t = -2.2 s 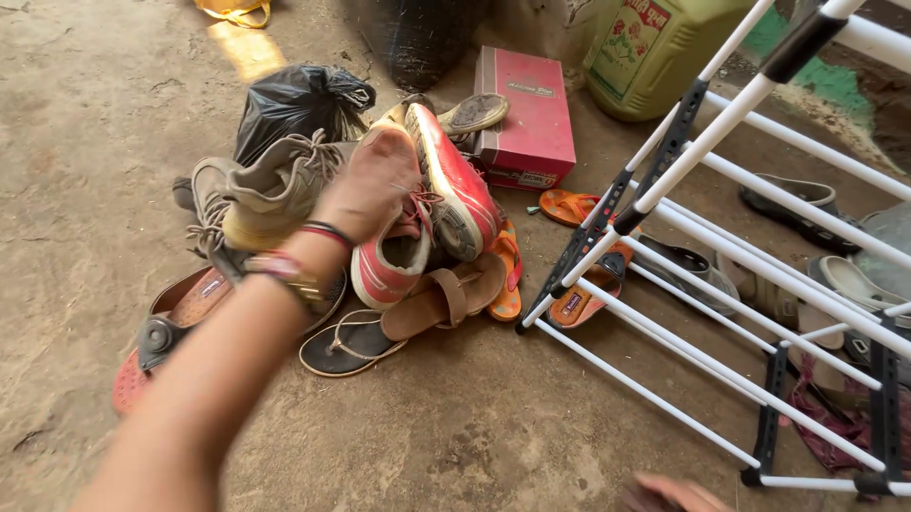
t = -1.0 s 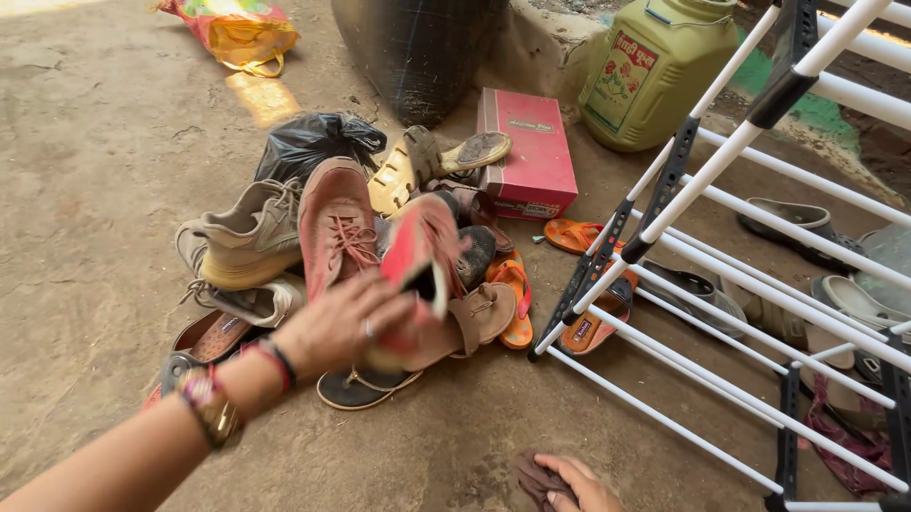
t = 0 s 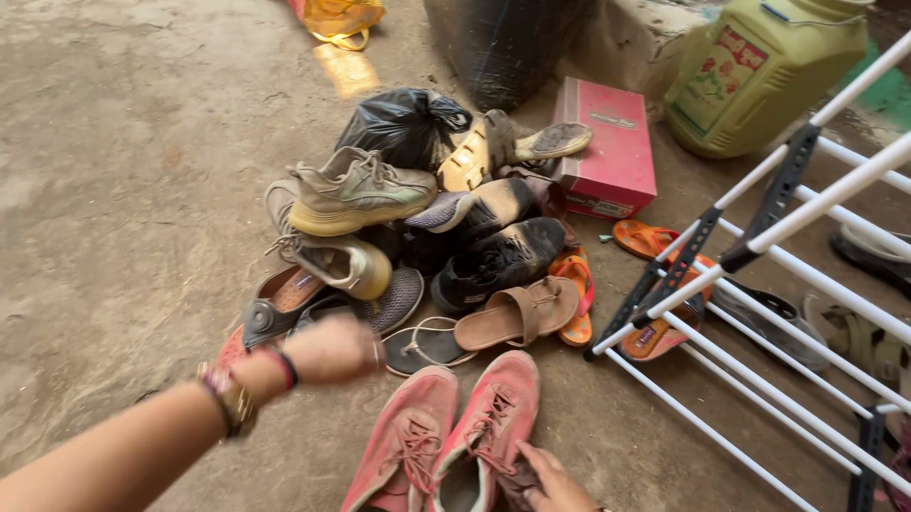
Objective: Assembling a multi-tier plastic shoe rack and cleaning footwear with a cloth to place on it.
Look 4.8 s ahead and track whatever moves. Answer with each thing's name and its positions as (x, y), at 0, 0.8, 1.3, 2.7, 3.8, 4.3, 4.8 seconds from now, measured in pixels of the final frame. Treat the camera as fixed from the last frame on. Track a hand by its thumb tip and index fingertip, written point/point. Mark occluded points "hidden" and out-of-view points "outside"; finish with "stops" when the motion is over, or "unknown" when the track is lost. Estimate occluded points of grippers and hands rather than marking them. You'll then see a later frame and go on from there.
orange sandal with grey strap: (270, 316) (366, 364) (609, 487) (622, 458) (639, 457) stops
dark brown cloth: (518, 481) (661, 510) outside outside hidden outside outside
left hand: (364, 371)/(361, 369) (383, 312)/(387, 320) (613, 466)/(608, 457) (602, 440)/(582, 430) (569, 413)/(594, 385) outside outside
right hand: (533, 497)/(522, 443) (657, 475)/(644, 463) outside outside outside outside outside

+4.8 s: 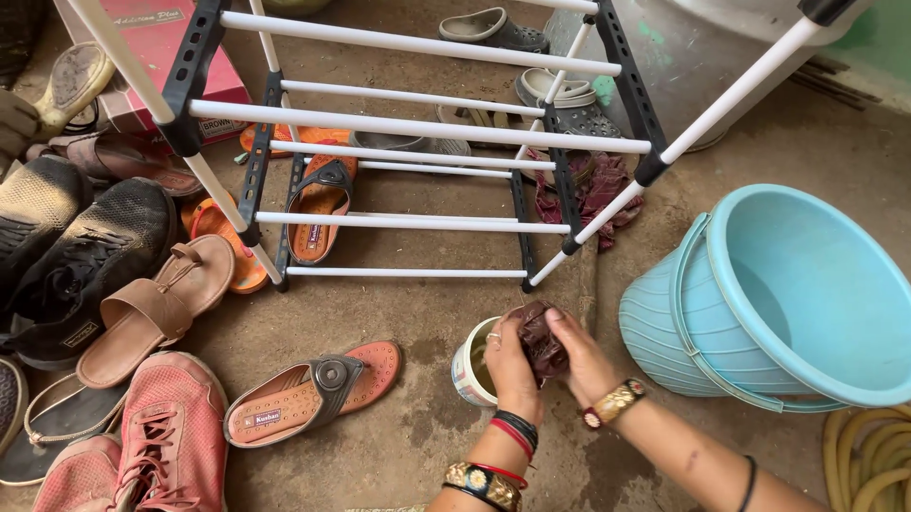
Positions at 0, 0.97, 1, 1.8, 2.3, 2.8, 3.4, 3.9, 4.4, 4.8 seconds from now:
dark brown cloth: (541, 341) (530, 366) (528, 367) (549, 327) (562, 362) (537, 340) (513, 318) hidden hidden hidden
left hand: (510, 319)/(522, 310) (523, 343)/(572, 318) (521, 343)/(568, 315) (497, 340)/(550, 317) (542, 329)/(578, 292) (518, 300)/(513, 283) (494, 319)/(498, 303) (503, 330)/(574, 310) (524, 314)/(517, 290) (504, 318)/(495, 309)
right hand: (555, 316)/(533, 312) (525, 355)/(515, 339) (525, 357)/(516, 343) (533, 340)/(533, 331) (538, 365)/(548, 362) (498, 331)/(502, 300) (490, 339)/(513, 287) (519, 325)/(518, 318) (499, 332)/(509, 322) (487, 343)/(499, 316)

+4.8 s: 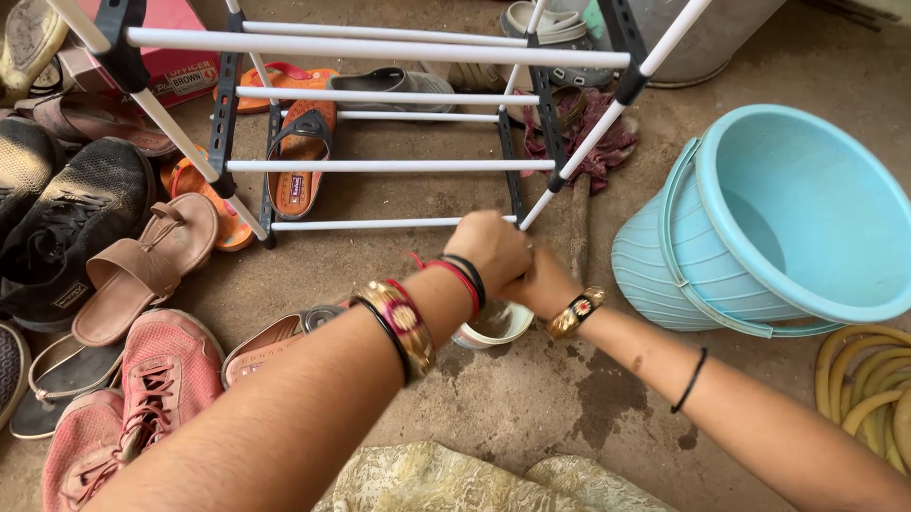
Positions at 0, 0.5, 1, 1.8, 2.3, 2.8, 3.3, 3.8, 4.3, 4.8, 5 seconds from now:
orange sandal with grey strap: (282, 338) (282, 338) (282, 338) (328, 298) (331, 290) (299, 277) (192, 252) (141, 239) (164, 296) (239, 258) (242, 347)
dark brown cloth: hidden (319, 254) (420, 290) (379, 273) (324, 239) (314, 249) (394, 307) (198, 294) (296, 311) (274, 305) (297, 323)
small white plastic tub: (494, 324) (511, 302) stops
left hand: (498, 270)/(489, 261) (316, 293)/(298, 235) (385, 261)/(400, 295) (310, 278)/(339, 261) (296, 286)/(337, 247) (254, 283)/(294, 231) (295, 272)/(316, 221) (58, 286)/(108, 194) (87, 310)/(132, 214) (234, 321)/(318, 252) (379, 345)/(399, 299)
right hand: (482, 296)/(495, 270) (535, 338)/(532, 335) (411, 331)/(414, 250) (389, 296)/(367, 252) (348, 276)/(312, 255) (343, 279)/(304, 221) (377, 293)/(372, 250) (276, 353)/(191, 306) (319, 350)/(280, 300) (299, 348)/(252, 299) (323, 350)/(251, 317)

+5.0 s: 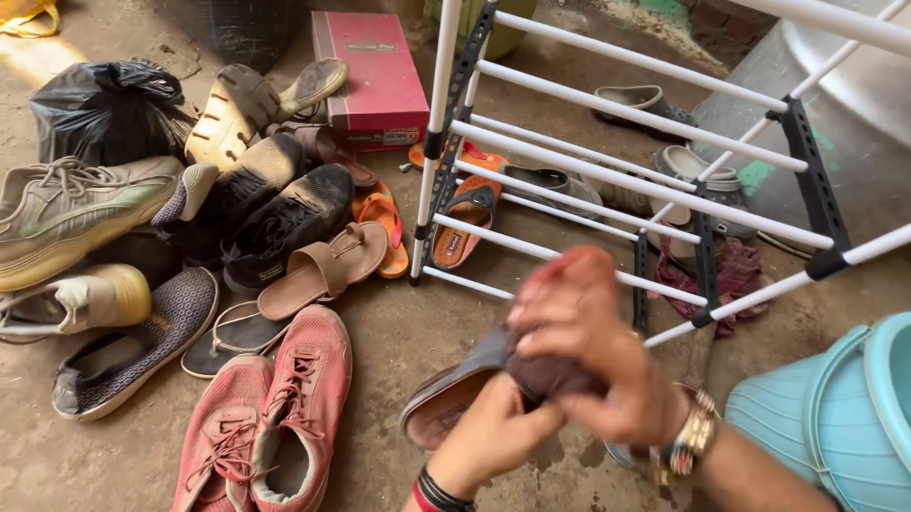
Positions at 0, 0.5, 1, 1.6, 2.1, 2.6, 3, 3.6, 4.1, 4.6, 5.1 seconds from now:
orange sandal with grey strap: (484, 373) (494, 367) (495, 380) (557, 401) (564, 390) (551, 376) (504, 338) (447, 356) (447, 357) (434, 376) hidden
dark brown cloth: (548, 370) (548, 379) (563, 367) (554, 326) (589, 274) (597, 354) (552, 341) (480, 345) (481, 366) (497, 411) (448, 318)
left hand: (563, 407)/(580, 371) (561, 412)/(582, 382) (566, 400)/(578, 397) (565, 437)/(554, 424) (556, 454)/(566, 436) (536, 362)/(523, 347) (527, 355)/(530, 326) (468, 357)/(469, 338) (420, 332)/(440, 333) (380, 338)/(394, 343) (430, 330)/(427, 301)
right hand: (552, 398)/(526, 355) (579, 427)/(545, 392) (590, 392)/(553, 344) (571, 354)/(547, 309) (603, 300)/(584, 260) (601, 350)/(592, 303) (564, 374)/(547, 330) (490, 352)/(487, 314) (480, 358)/(475, 329) (495, 399)/(490, 377) (451, 349)/(445, 309)

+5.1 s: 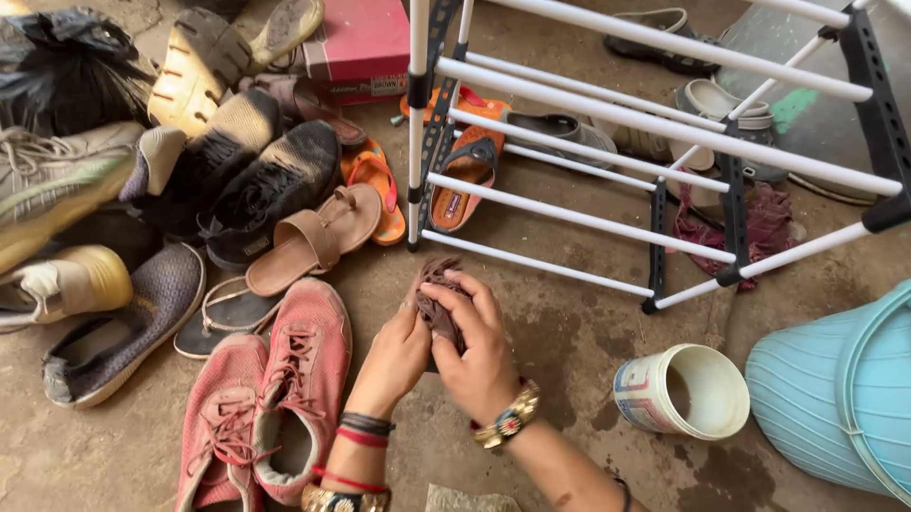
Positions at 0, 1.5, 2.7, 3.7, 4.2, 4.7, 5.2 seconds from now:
orange sandal with grey strap: hidden (454, 319) (475, 339) (452, 369) (456, 351) (460, 334) (427, 310)
dark brown cloth: (440, 299) (547, 337) (572, 339) (478, 369) (498, 360) (456, 375) (432, 379)
left hand: (421, 310)/(418, 276) (380, 323)/(360, 299) (432, 348)/(430, 308) (430, 325)/(458, 327) (421, 355)/(455, 348) (419, 348)/(449, 348) (408, 335)/(436, 326)
right hand: (444, 332)/(436, 289) (565, 327)/(583, 306) (574, 327)/(572, 305) (499, 393)/(483, 366) (513, 363)/(486, 344) (461, 386)/(444, 359) (440, 409)/(422, 378)

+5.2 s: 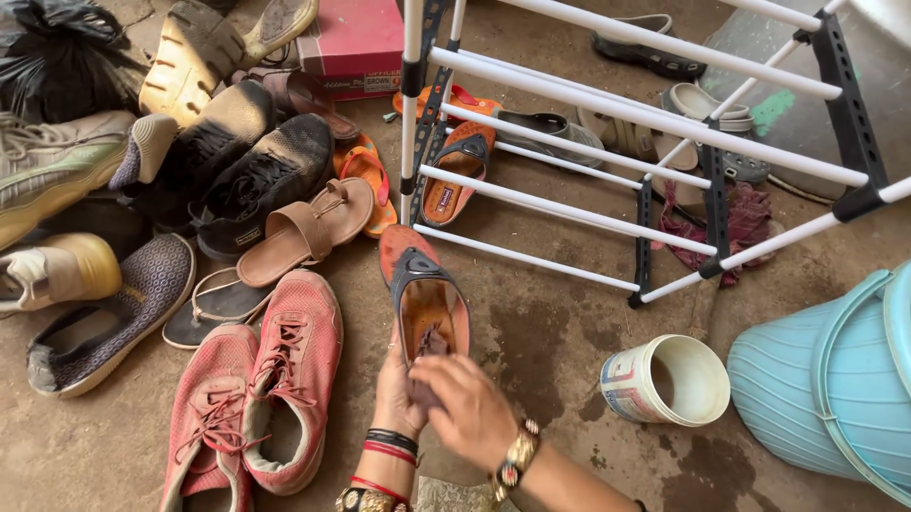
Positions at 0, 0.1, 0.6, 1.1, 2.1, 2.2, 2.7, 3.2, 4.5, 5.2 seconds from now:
orange sandal with grey strap: (424, 302) (435, 294) (423, 304) (413, 298) (423, 295) (440, 296) (473, 321) (510, 339) (545, 385) (572, 392)
dark brown cloth: (428, 367) (428, 358) (447, 328) (451, 351) (466, 351) (509, 339) (528, 280) (575, 316) (555, 317) (594, 243)
left hand: (405, 325)/(433, 317) (414, 330)/(440, 321) (405, 323)/(414, 300) (400, 321)/(406, 296) (402, 314)/(417, 294) (410, 314)/(432, 297) (432, 329)/(477, 327) (481, 356)/(517, 352) (534, 389)/(528, 334) (540, 400)/(544, 346)
right hand: (436, 396)/(419, 366) (441, 366)/(424, 342) (459, 345)/(451, 318) (452, 368)/(450, 333) (496, 401)/(466, 356) (529, 357)/(508, 317) (533, 301)/(516, 266) (574, 334)/(556, 301) (573, 357)/(555, 352) (617, 291)/(587, 295)

